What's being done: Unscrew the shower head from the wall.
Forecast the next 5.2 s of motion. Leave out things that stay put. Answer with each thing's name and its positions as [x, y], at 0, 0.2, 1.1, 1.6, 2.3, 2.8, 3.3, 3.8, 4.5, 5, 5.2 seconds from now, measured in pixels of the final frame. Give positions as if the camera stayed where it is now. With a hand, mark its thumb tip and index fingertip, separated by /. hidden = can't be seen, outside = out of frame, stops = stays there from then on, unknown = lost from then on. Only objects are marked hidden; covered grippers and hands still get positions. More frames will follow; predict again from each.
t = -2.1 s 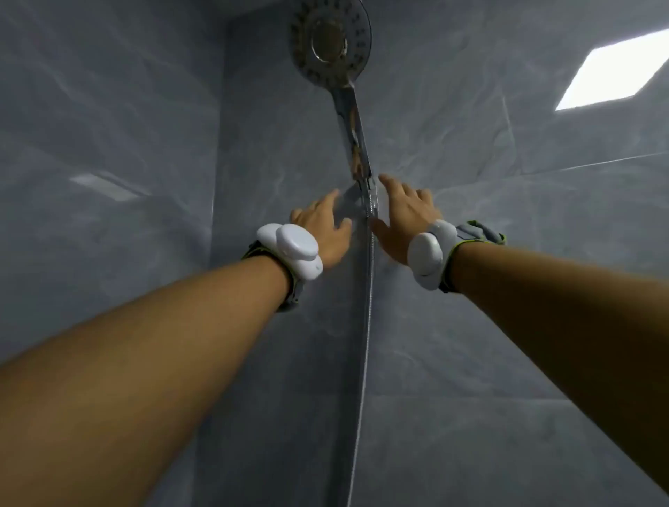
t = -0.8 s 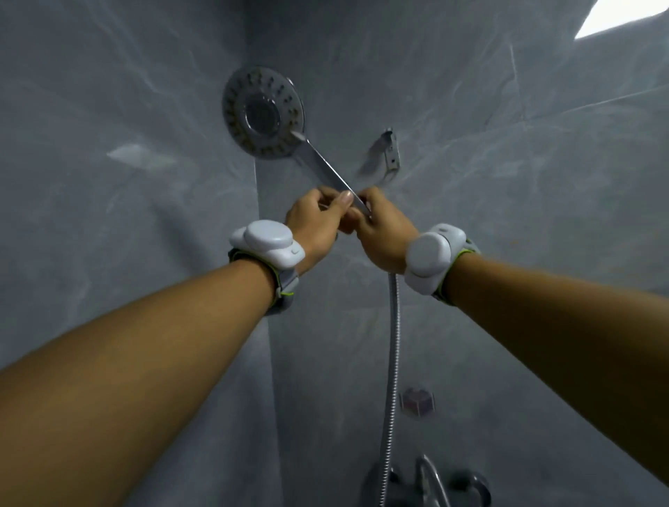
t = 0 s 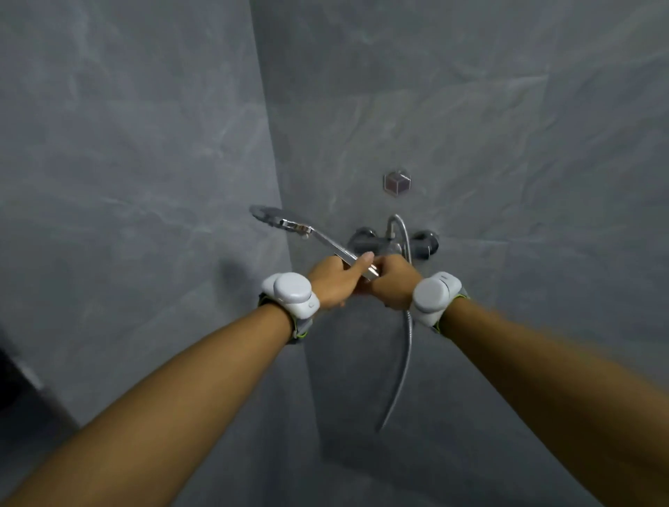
chrome handheld shower head: [295, 226] [308, 288] [269, 404] [274, 387] [360, 375] [353, 381] [349, 386] [346, 384] stops
flexible metal shower hose: [405, 366] [408, 434] [398, 349] [399, 346] [400, 340] [399, 336] [419, 334] [406, 335] [416, 332] [407, 332] [404, 334]
left hand: [371, 254]/[362, 285] [378, 299]/[362, 331] [347, 389]/[338, 393] [350, 391]/[341, 390] [352, 387]/[344, 389] [344, 395]/[336, 400] [342, 400]/[333, 405] [340, 399]/[332, 406] [339, 400]/[331, 406] [342, 403]/[332, 405] [342, 407]/[332, 407]
right hand: [355, 288]/[357, 285] [367, 322]/[380, 321] [368, 393]/[368, 392] [356, 416]/[372, 406] [370, 392]/[369, 387] [358, 380]/[367, 391] [356, 387]/[363, 383] [353, 385]/[358, 379] [351, 386]/[351, 377] [349, 375]/[355, 381] [351, 387]/[348, 376]

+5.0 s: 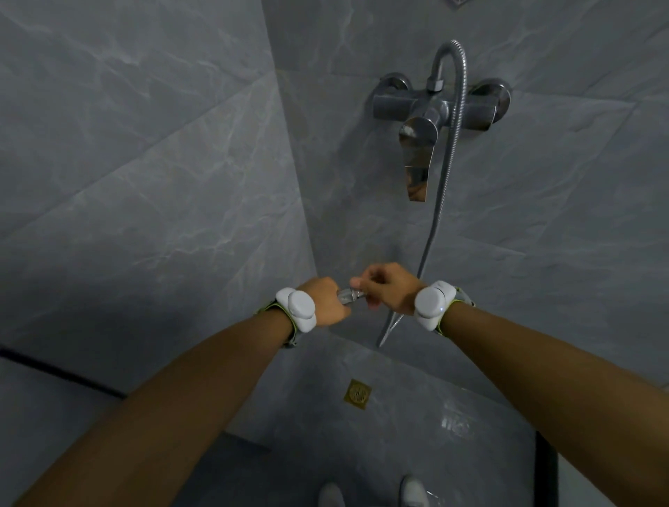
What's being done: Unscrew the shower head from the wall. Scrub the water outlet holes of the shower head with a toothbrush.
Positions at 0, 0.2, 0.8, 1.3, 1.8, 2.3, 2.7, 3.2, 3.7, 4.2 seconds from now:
chrome handheld shower head: [344, 297] [341, 295] [342, 299] [357, 296] [357, 295] [341, 300] [328, 289] [328, 298] [305, 322] outside
flexible metal shower hose: [433, 232] [423, 227] [466, 201] [521, 180] [602, 171] [426, 143] [364, 126] [406, 216] [425, 269] [425, 269]
left hand: [342, 308]/[330, 311] [342, 311]/[330, 312] [343, 309]/[331, 312] [350, 306]/[342, 309] [355, 304]/[347, 310] [344, 322]/[337, 319] [332, 309]/[323, 306] [332, 310]/[323, 313] [312, 329]/[309, 339] [208, 351]/[206, 383]
right hand: [351, 281]/[359, 287] [354, 294]/[350, 281] [347, 284]/[349, 280] [366, 279]/[373, 288] [373, 285]/[374, 284] [357, 295]/[355, 283] [348, 281]/[344, 274] [375, 310]/[373, 303] [360, 317]/[355, 317] [192, 327]/[178, 335]

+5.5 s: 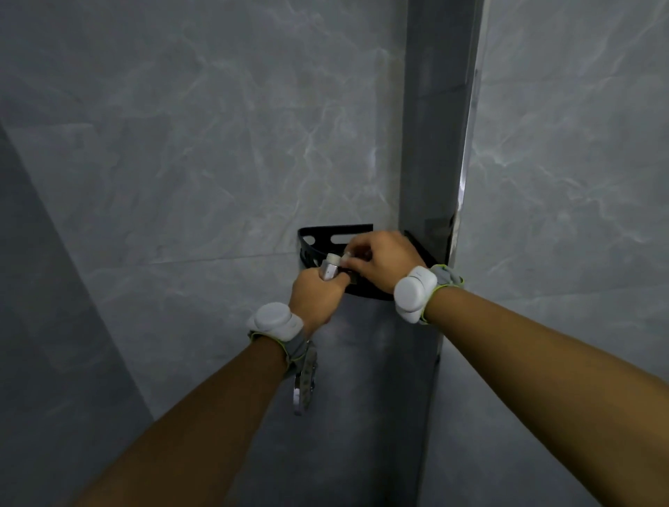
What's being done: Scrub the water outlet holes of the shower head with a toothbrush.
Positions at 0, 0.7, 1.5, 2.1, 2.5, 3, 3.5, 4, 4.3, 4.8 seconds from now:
chrome handheld shower head: [305, 374] outside hidden hidden hidden hidden hidden hidden hidden hidden
gray toothbrush: [346, 256] [646, 492] hidden hidden hidden hidden hidden hidden hidden hidden
left hand: [344, 278]/[335, 288] [569, 478]/[542, 490] unknown
right hand: [342, 258]/[345, 256] [663, 428]/[643, 397] unknown

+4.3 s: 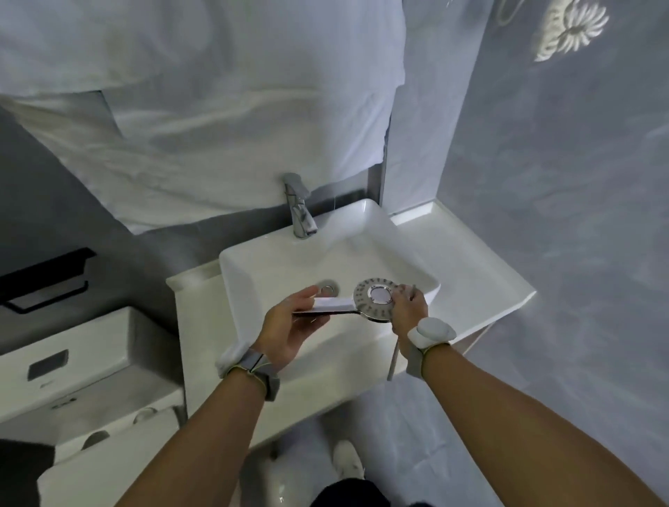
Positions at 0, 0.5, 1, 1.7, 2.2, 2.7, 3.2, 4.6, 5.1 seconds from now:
chrome handheld shower head: [364, 301] [336, 277] [322, 280] [320, 277] stops
gray toothbrush: [397, 347] [374, 290] [350, 232] [323, 214] [323, 211] [322, 211] [323, 209] [348, 258] [346, 259]
left hand: [313, 302]/[321, 291] [339, 294]/[331, 299] [322, 298]/[313, 294] [321, 292]/[312, 292] [323, 290]/[314, 289] [322, 289]/[313, 289] [321, 285]/[312, 285] [315, 280]/[313, 286] [316, 282]/[315, 288]
right hand: [394, 293]/[398, 289] [355, 258]/[351, 250] [318, 202]/[318, 211] [288, 179]/[298, 192] [286, 177]/[298, 190] [285, 176]/[298, 187] [285, 175]/[298, 187] [321, 246]/[321, 253] [329, 249]/[330, 253]

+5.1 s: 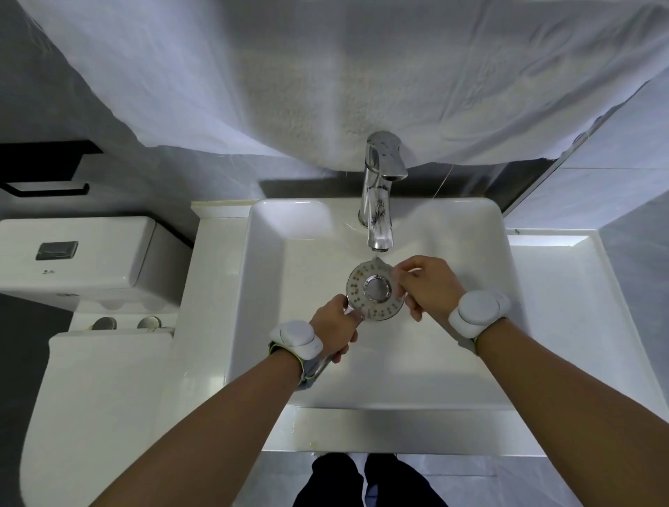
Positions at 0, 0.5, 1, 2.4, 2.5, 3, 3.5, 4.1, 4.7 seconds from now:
chrome handheld shower head: [369, 297] [370, 298] [370, 292] [377, 295] [373, 292] [363, 292] [358, 289] [345, 275] [356, 273]
gray toothbrush: [416, 299] [407, 297] [408, 291] [402, 278] [400, 287] [411, 304] [403, 291] [371, 298] [392, 286]
left hand: [359, 309]/[354, 315] [364, 309]/[356, 315] [360, 301]/[351, 309] [362, 300]/[349, 316] [361, 296]/[349, 312] [348, 301]/[344, 304] [345, 297]/[342, 303] [338, 290]/[340, 298] [350, 287]/[352, 297]
right hand: [397, 272]/[395, 278] [385, 273]/[384, 296] [386, 271]/[392, 296] [396, 266]/[411, 295] [389, 270]/[396, 299] [403, 279]/[389, 288] [392, 279]/[395, 302] [376, 289]/[373, 310] [387, 278]/[392, 303]

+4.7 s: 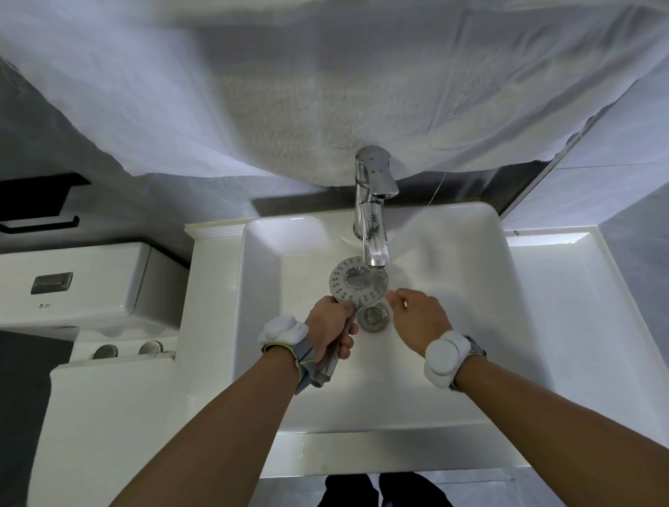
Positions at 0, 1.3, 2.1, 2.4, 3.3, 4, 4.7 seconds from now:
chrome handheld shower head: [354, 290] [376, 304] [364, 307] [361, 295] [357, 300] [367, 305] [360, 305]
gray toothbrush: [392, 301] [387, 310] [384, 312] [396, 297] [397, 295] [399, 297] [385, 301]
left hand: [349, 305]/[351, 314] [364, 310]/[357, 318] [353, 313]/[351, 321] [351, 309]/[351, 327] [355, 302]/[347, 316] [366, 304]/[360, 318] [361, 304]/[353, 321]
right hand: [386, 292]/[393, 319] [387, 294]/[389, 318] [372, 300]/[376, 322] [390, 288]/[395, 312] [392, 288]/[396, 315] [399, 290]/[390, 307] [387, 291]/[385, 312]

